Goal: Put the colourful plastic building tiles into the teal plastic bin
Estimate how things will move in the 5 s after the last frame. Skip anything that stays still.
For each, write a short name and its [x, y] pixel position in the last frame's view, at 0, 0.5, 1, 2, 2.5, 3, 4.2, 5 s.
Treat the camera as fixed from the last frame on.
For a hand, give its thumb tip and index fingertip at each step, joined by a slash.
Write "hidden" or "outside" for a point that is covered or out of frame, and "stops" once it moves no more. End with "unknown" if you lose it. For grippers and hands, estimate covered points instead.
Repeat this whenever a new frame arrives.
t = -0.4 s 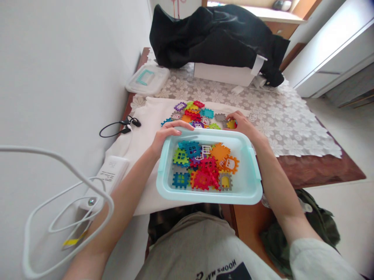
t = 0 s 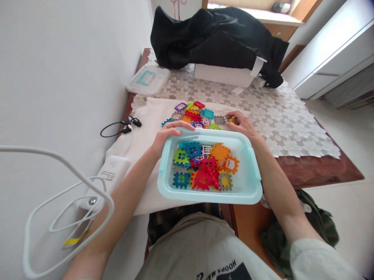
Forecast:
stack of yellow, red and teal tiles: [234, 121] [237, 134] hidden hidden hidden hidden hidden hidden
right hand: [228, 124]/[226, 119] [242, 152]/[217, 131] [217, 125]/[214, 119] [214, 130]/[209, 123] [213, 133]/[209, 125] unknown

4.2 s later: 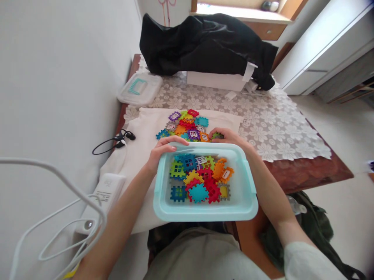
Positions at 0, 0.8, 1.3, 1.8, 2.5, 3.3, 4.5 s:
right hand: [212, 141]/[209, 139] [204, 147]/[200, 140] [213, 138]/[212, 129] [218, 138]/[217, 130] [216, 136]/[210, 126] [209, 137]/[204, 126] [212, 133]/[211, 128]

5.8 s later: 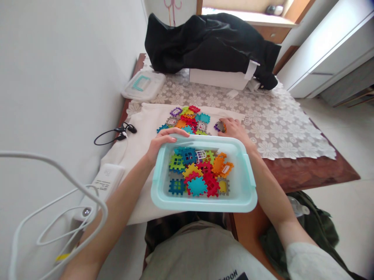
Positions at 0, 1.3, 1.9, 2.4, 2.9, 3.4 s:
bunch of green, purple and teal tiles: [220, 127] [216, 126] [216, 123] [215, 125] [210, 128] [224, 118]
right hand: [221, 133]/[219, 121] [213, 127]/[210, 121] [212, 125]/[211, 124] [211, 126]/[210, 121] [204, 131]/[201, 123] [224, 112]/[217, 114]

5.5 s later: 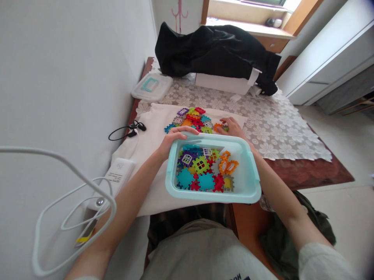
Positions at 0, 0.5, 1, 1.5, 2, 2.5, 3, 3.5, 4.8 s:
right hand: [217, 128]/[217, 121] [217, 133]/[218, 119] [220, 130]/[222, 124] [216, 133]/[218, 127] [215, 132]/[216, 126] [213, 132]/[211, 120] [216, 131]/[217, 126] [215, 132]/[212, 132] [216, 130]/[218, 126]

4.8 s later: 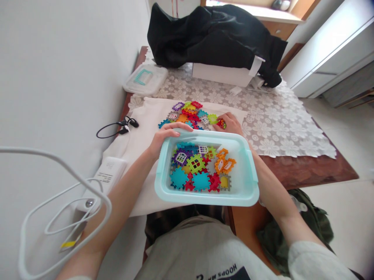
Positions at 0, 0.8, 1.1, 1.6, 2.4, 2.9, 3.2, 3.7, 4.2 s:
bunch of orange, green and red tiles: [221, 124] [228, 123] [241, 131] hidden hidden hidden hidden hidden hidden
bunch of green, teal and red tiles: hidden hidden hidden [211, 119] [211, 122] [209, 122] [211, 123] [215, 124] [219, 128]
right hand: [214, 126]/[216, 121] [225, 113]/[225, 121] [234, 129]/[227, 133] [215, 118]/[213, 110] [206, 127]/[204, 118] [206, 126]/[203, 116] [207, 127]/[206, 120] [209, 123]/[211, 127] [220, 136]/[214, 134]

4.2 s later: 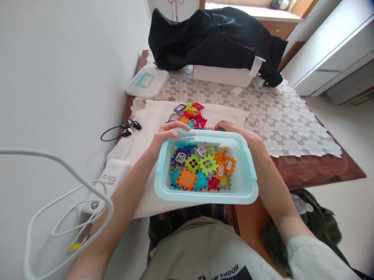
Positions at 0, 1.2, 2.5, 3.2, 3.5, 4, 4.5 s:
right hand: [222, 137]/[216, 135] [217, 125]/[216, 117] [210, 128]/[211, 122] [214, 123]/[215, 121] [213, 128]/[213, 127] [213, 135]/[210, 127] [214, 129]/[213, 127]

